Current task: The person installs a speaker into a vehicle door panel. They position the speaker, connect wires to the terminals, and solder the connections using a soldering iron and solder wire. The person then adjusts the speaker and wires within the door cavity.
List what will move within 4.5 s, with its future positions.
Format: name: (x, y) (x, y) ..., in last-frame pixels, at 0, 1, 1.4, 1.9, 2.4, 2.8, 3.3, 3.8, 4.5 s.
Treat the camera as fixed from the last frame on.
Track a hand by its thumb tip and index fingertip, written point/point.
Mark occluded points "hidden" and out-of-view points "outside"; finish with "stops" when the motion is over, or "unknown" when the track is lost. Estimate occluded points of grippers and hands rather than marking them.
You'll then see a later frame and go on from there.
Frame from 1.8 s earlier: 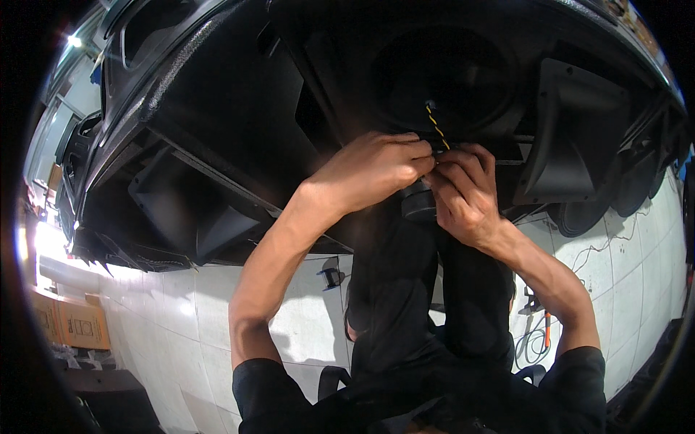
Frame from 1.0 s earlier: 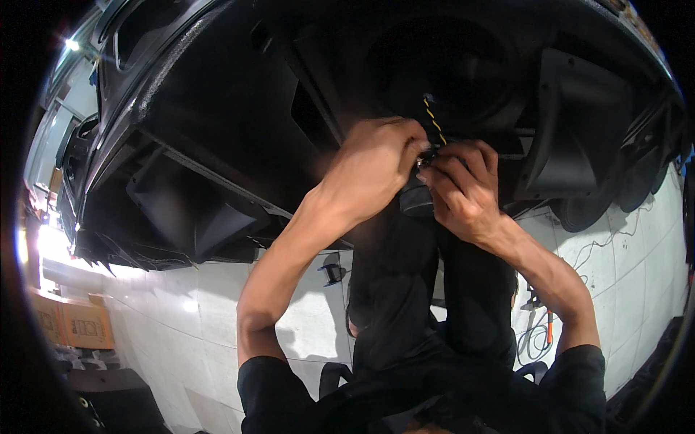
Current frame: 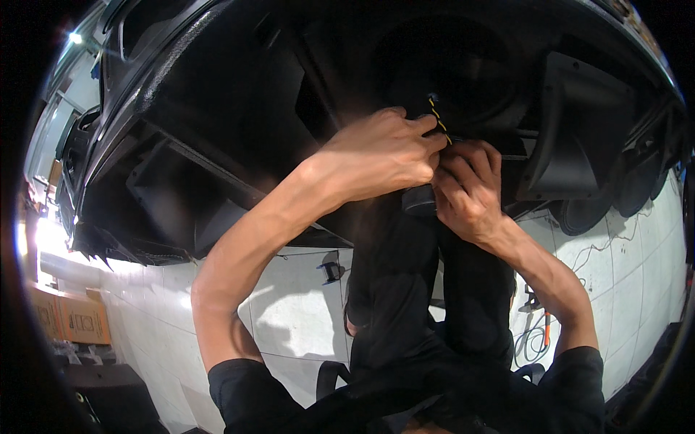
blue solder wire spool: (331, 271) (331, 271) (331, 271) (331, 271) (325, 274) (322, 275) (320, 276) (307, 288) (263, 284)
left hand: (407, 167)/(415, 155) (406, 165)/(416, 149) (406, 163)/(421, 153) (407, 167)/(414, 152) (401, 174)/(408, 160) (329, 242)/(328, 236) (327, 275)/(323, 277) (313, 286)/(314, 289) (275, 282)/(274, 272)
right hand: (439, 180)/(435, 170) (434, 178)/(429, 171) (435, 182)/(432, 169) (438, 184)/(434, 173) (477, 231)/(472, 220) (523, 253)/(520, 244) (515, 241)/(511, 232) (529, 279)/(534, 265) (554, 320)/(553, 319)

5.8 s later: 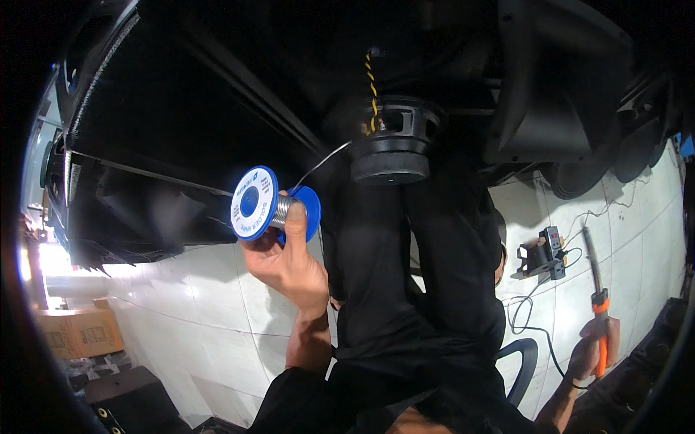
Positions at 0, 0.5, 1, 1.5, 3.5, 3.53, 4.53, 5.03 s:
blue solder wire spool: (274, 208) (278, 176) (284, 166) (286, 165) (294, 172) (294, 172) (290, 170) (296, 165)
orange and gray soldering iron: (601, 315) (517, 212) (482, 192) (481, 193) (464, 212) (464, 212) (463, 204) (463, 204)
left hand: (292, 207)/(256, 198) (301, 170)/(269, 163) (309, 168)/(274, 155) (314, 167)/(278, 154) (326, 173)/(292, 164) (327, 173)/(293, 164) (326, 172)/(288, 162) (330, 170)/(295, 154)
right hand: (593, 334)/(607, 311) (531, 242)/(521, 209) (497, 217)/(485, 190) (495, 221)/(486, 192) (465, 235)/(462, 225) (463, 236)/(459, 227) (460, 227)/(456, 218) (460, 228)/(456, 217)

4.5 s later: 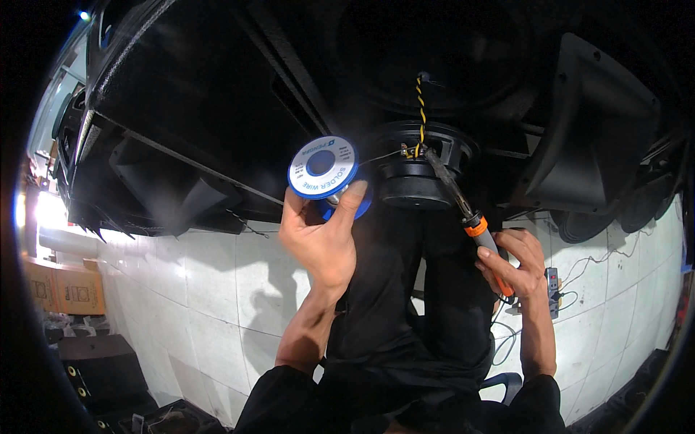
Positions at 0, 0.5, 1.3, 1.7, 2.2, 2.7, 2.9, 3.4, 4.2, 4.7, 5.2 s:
blue solder wire spool: (328, 176) (335, 172) (340, 169) (311, 188) (311, 195) (312, 194) (312, 194) (307, 198) (322, 183) (330, 182) (346, 187)
orange and gray soldering iron: (482, 238) (482, 237) (482, 237) (482, 236) (483, 234) (482, 234) (482, 234) (496, 242) (596, 240) (620, 206) (541, 90)
left hand: (360, 184)/(323, 166) (364, 182)/(331, 159) (368, 180)/(332, 159) (344, 192)/(300, 176) (343, 201)/(299, 184) (343, 201)/(300, 184) (341, 202)/(301, 183) (335, 204)/(297, 186) (355, 192)/(319, 173) (363, 191)/(331, 176) (372, 194)/(344, 175)
right hand: (474, 259)/(475, 250) (473, 259)/(475, 249) (473, 260)/(475, 250) (475, 258)/(474, 249) (478, 255)/(474, 248) (478, 255)/(474, 247) (480, 253)/(474, 249) (485, 260)/(490, 255) (608, 290)/(609, 245) (646, 254)/(639, 203) (599, 120)/(551, 65)

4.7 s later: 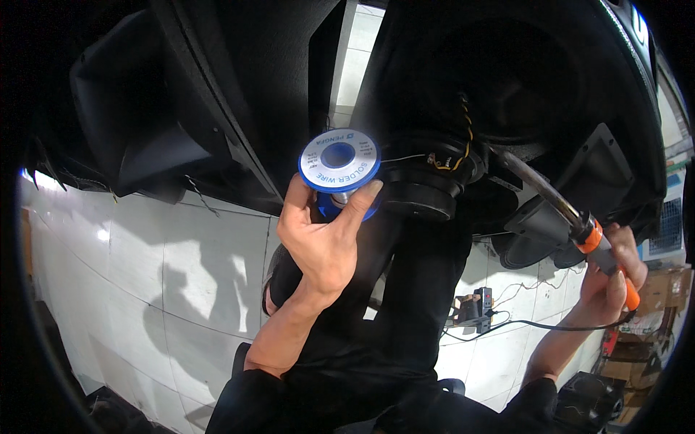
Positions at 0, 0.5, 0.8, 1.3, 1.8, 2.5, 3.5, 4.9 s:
blue solder wire spool: (340, 169) (356, 179) (359, 179) (367, 179) (355, 179) (359, 180) stops
orange and gray soldering iron: (596, 245) (580, 156) (577, 133) (580, 148) (571, 132) (572, 138) (569, 141) (563, 169)
left hand: (377, 188)/(340, 162) (386, 193)/(356, 166) (396, 190)/(362, 167) (399, 191)/(368, 168) (394, 193)/(361, 170) (394, 195)/(363, 169) (397, 196)/(364, 169) (400, 192)/(365, 168)
right hand: (612, 280)/(611, 245) (614, 191)/(594, 144) (610, 152)/(592, 111) (605, 169)/(589, 125) (600, 140)/(582, 111) (599, 131)/(583, 113) (598, 134)/(582, 119) (591, 205)/(573, 163)

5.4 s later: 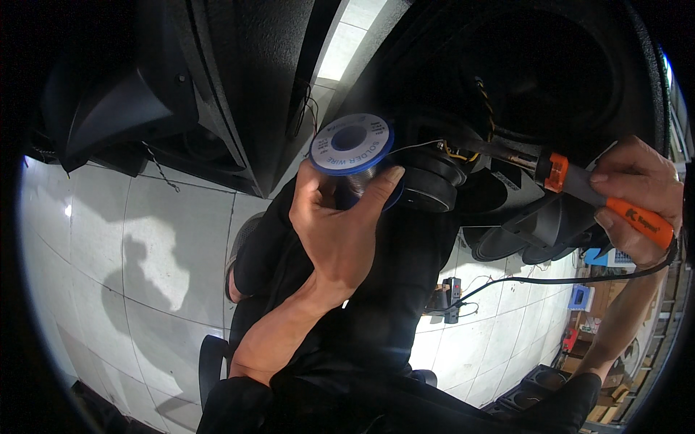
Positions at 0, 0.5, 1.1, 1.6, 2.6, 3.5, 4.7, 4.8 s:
blue solder wire spool: (354, 156) (354, 156) (358, 156) (356, 155) (344, 161) stops
left hand: (396, 178)/(357, 149) (396, 178)/(357, 148) (400, 177)/(360, 148) (400, 174)/(357, 145) (391, 182)/(343, 148) stops
right hand: (595, 221)/(590, 181) (596, 222)/(591, 182) (595, 223)/(591, 183) (597, 221)/(592, 181) (593, 225)/(591, 183) (605, 191)/(594, 150) (590, 223)/(588, 183) (589, 224)/(588, 186)

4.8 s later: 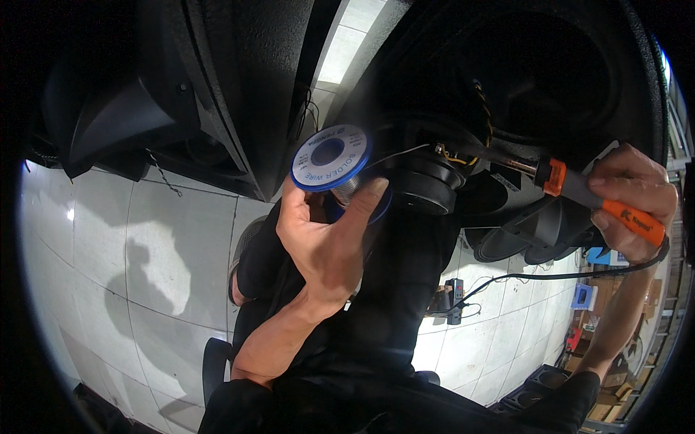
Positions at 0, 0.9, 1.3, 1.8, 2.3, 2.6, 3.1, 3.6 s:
blue solder wire spool: (339, 168) (335, 170) (336, 169) (338, 169) (441, 223) (485, 232) (494, 268) (409, 274)
orange and gray soldering iron: (574, 187) (569, 198) (568, 199) (568, 200) (569, 191) (570, 185) (598, 186) (607, 225)
left hand: (384, 187)/(339, 158) (382, 189)/(338, 159) (382, 189)/(339, 159) (384, 190)/(337, 160) (440, 261)/(435, 213) (473, 268)/(474, 209) (478, 300)/(491, 234) (412, 309)/(397, 230)
right hand: (587, 223)/(586, 185) (581, 236)/(582, 202) (580, 232)/(581, 201) (582, 232)/(581, 202) (586, 231)/(586, 192) (587, 225)/(586, 184) (618, 221)/(614, 173) (613, 270)/(619, 219)

